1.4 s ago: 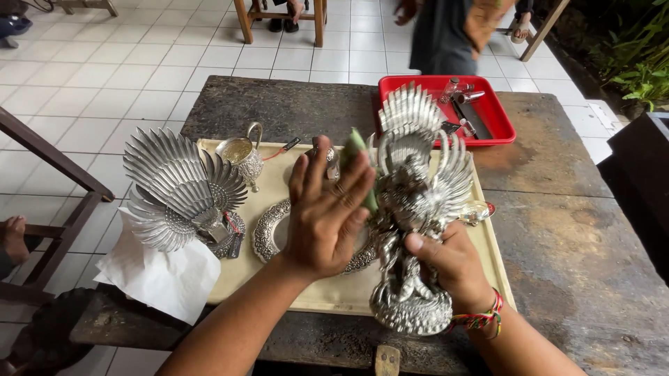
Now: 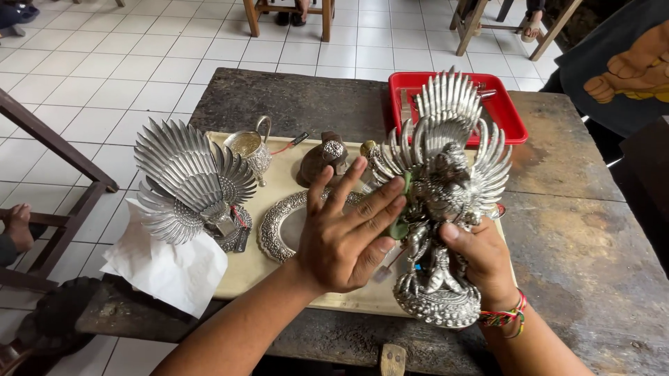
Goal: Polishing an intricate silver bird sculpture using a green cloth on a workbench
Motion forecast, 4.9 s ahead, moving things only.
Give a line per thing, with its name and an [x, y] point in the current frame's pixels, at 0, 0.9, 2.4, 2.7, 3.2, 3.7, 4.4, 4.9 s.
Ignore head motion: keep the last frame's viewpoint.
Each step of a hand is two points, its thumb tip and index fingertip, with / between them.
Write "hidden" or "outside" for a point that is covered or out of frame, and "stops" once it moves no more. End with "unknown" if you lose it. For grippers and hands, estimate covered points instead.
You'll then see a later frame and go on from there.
silver winged bird sculpture on round base: [443, 198] [433, 205] [422, 222] [425, 217] [429, 217] [418, 222] [435, 215] [422, 225]
green polishing cloth: [401, 214] [389, 222] [383, 219] [376, 202] [380, 199] [335, 186] [396, 215] [380, 248]
left hand: [388, 244]/[402, 199] [387, 248]/[391, 189] [380, 251]/[374, 181] [374, 234]/[366, 170] [370, 231]/[366, 167] [324, 193]/[317, 178] [394, 242]/[408, 229] [381, 232]/[374, 248]
right hand: [444, 228]/[426, 202] [432, 238]/[417, 199] [423, 257]/[401, 213] [429, 249]/[412, 213] [431, 243]/[410, 209] [435, 253]/[416, 227] [455, 231]/[418, 191] [437, 232]/[411, 253]

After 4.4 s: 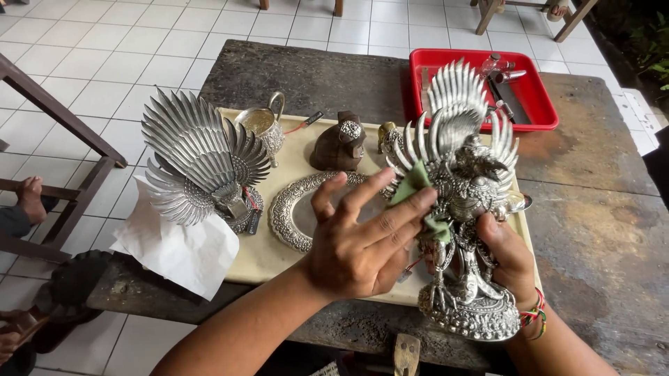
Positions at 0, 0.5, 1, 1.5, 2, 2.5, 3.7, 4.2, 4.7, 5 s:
silver winged bird sculpture on round base: [460, 201] [444, 211] [436, 210] [439, 203] [436, 201] [432, 198] [420, 211] stops
green polishing cloth: [420, 201] [404, 235] [399, 229] [389, 197] [377, 187] [369, 190] [364, 189] [367, 202] [363, 208] [354, 203]
left hand: [416, 229]/[432, 215] [406, 218]/[397, 235] [396, 219]/[400, 219] [393, 212]/[402, 198] [390, 194]/[381, 165] [385, 199]/[383, 196] [358, 176]/[384, 193] [368, 183]/[384, 203] [367, 184]/[379, 214] [358, 174]/[356, 188]
right hand: [482, 218]/[441, 175] [461, 219]/[430, 240] [449, 228]/[434, 234] [455, 226]/[429, 206] [435, 231]/[423, 207] [433, 230]/[428, 207] [418, 249]/[416, 220] [418, 251]/[413, 212] [421, 255]/[424, 222] [420, 249]/[416, 217]

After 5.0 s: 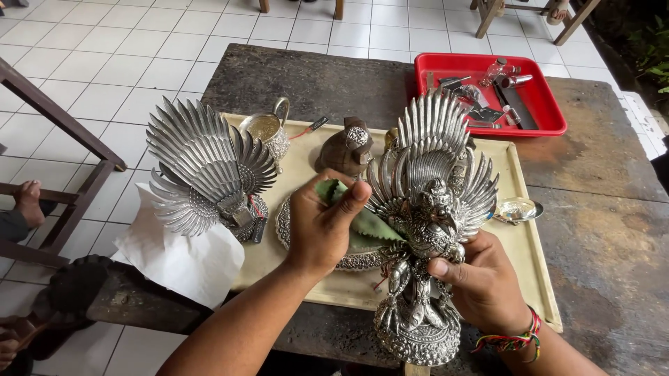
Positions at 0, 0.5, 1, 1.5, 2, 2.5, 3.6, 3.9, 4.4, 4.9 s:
green polishing cloth: [361, 217] [362, 184] [370, 187] [373, 204] [381, 209] [388, 219] [380, 186] [396, 221] [393, 216] [375, 212]
left hand: [366, 188]/[362, 202] [363, 192]/[368, 189] [372, 185]/[363, 176] [375, 195]/[380, 192] [384, 204]/[376, 204] [389, 218]/[392, 198] [366, 191]/[345, 228] [388, 216]/[387, 213] [393, 219]/[396, 207] [376, 201]/[375, 225]
right hand: [428, 266]/[424, 232] [428, 247]/[426, 214] [427, 253]/[426, 213] [432, 259]/[422, 233] [431, 257]/[421, 229] [436, 262]/[426, 232] [430, 268]/[417, 239] [446, 262]/[433, 230] [444, 256]/[430, 233] [445, 264]/[434, 226]

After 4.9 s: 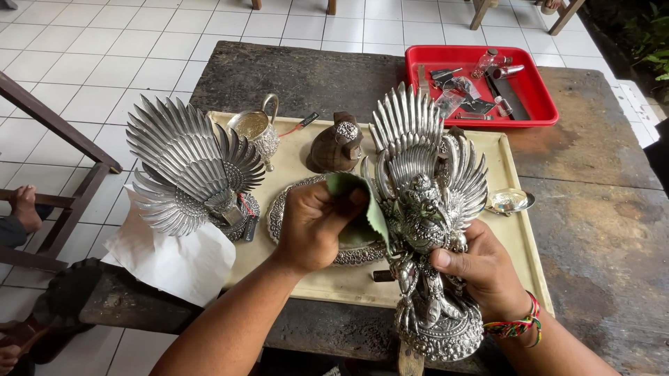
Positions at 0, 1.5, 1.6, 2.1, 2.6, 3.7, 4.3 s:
silver winged bird sculpture on round base: [424, 221] [405, 236] [406, 236] [412, 236] [416, 234] [421, 228] [422, 230]
green polishing cloth: [361, 207] [350, 180] [360, 186] [359, 189] [363, 206] [365, 182] [374, 189]
left hand: [361, 195]/[362, 220] [343, 179]/[324, 215] [353, 187]/[363, 180] [353, 190]/[337, 218] [363, 212]/[358, 212] [351, 189]/[349, 180] [368, 204]/[364, 203]
right hand: [433, 257]/[423, 219] [404, 271]/[394, 252] [407, 269]/[397, 251] [415, 270]/[404, 249] [423, 268]/[411, 241] [412, 268]/[417, 249] [431, 263]/[420, 227]

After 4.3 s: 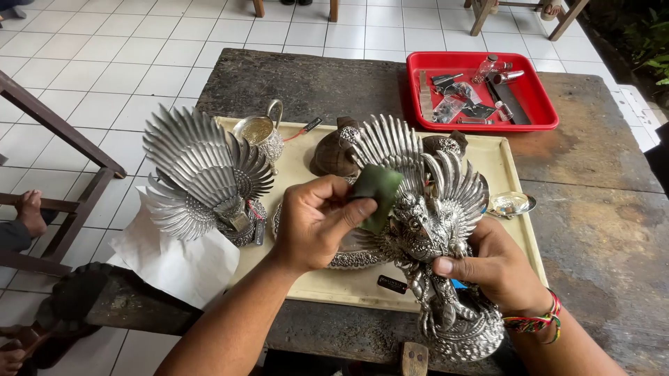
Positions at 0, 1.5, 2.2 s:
silver winged bird sculpture on round base: [423, 232] [425, 244] [442, 227]
green polishing cloth: [376, 192] [365, 200] [368, 203]
left hand: [370, 207]/[367, 206] [371, 215]/[353, 232] [384, 217]/[353, 181]
right hand: [433, 264]/[421, 229] [442, 280]/[424, 257] [451, 264]/[442, 249]

